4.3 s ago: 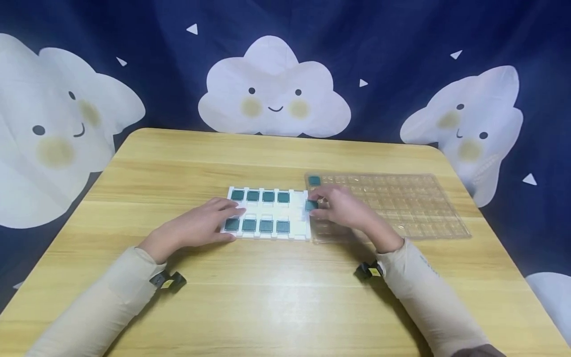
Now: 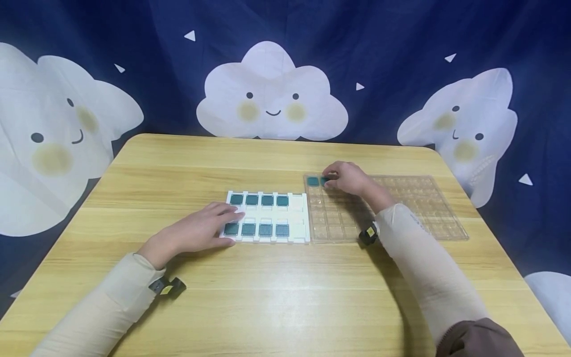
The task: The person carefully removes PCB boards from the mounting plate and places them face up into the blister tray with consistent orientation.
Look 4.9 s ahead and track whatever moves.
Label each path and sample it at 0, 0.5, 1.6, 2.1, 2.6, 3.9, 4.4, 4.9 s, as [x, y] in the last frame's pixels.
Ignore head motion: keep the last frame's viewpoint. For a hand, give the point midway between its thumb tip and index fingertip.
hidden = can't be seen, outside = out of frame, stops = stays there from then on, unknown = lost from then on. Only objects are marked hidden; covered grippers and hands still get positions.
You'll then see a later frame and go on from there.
right hand: [323, 179] [316, 179] [292, 186] [279, 192] [273, 198] stops

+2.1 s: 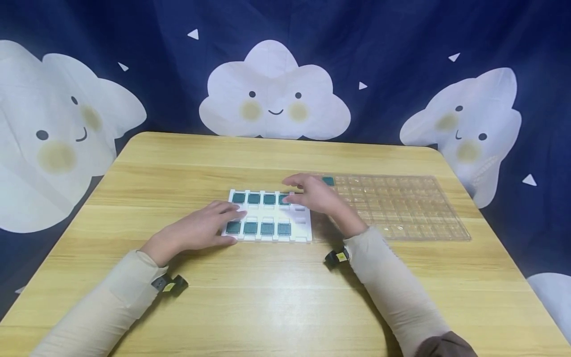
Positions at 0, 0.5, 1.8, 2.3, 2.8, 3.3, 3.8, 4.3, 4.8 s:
small green square PCB: [284, 199] [284, 199] [284, 199] [286, 198] [287, 196] [289, 194] [291, 193] [292, 195] [298, 191]

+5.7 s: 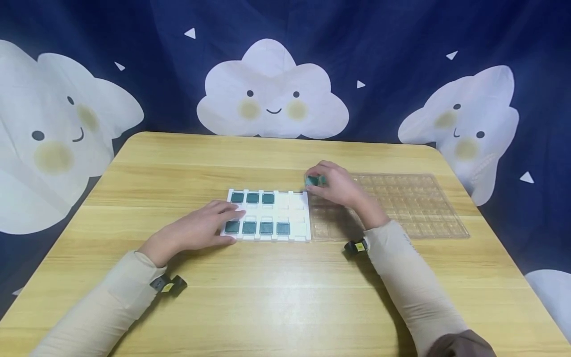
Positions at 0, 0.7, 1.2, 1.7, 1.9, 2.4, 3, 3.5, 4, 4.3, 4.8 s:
small green square PCB: [311, 181] [325, 179] [321, 182] [317, 186] [316, 186] stops
right hand: [305, 183] [318, 180] [315, 184] [311, 188] [310, 189] [310, 189] [311, 189] [312, 186] [311, 189] [308, 190] [298, 192]

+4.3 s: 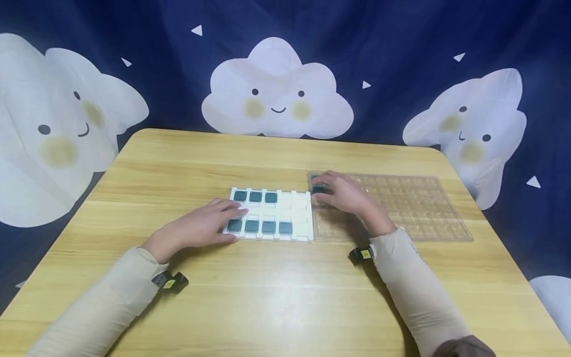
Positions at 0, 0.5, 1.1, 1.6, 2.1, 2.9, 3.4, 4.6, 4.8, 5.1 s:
right hand: [311, 190] [301, 192] [296, 196] [288, 202] [285, 210] [279, 227] stops

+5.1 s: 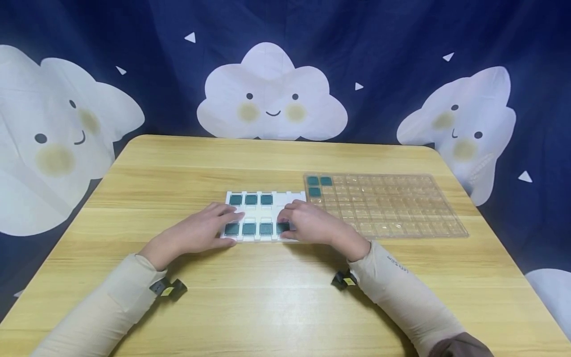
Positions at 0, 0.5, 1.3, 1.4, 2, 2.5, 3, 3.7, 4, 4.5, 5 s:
small green square PCB: [283, 227] [283, 226] [285, 220] [286, 220] [289, 215] [295, 210] [299, 205] [306, 198] [313, 194] [322, 190] [328, 186]
right hand: [278, 232] [278, 230] [279, 223] [280, 222] [284, 217] [290, 212] [293, 208] [300, 200] [305, 197] [315, 192] [322, 188]

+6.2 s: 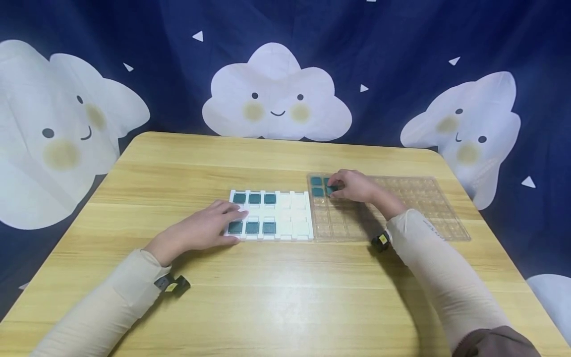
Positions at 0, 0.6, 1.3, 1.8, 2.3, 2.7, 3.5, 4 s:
right hand: [329, 191] [328, 193] [328, 192] [324, 190] [317, 188] [306, 187] [282, 191] [270, 194]

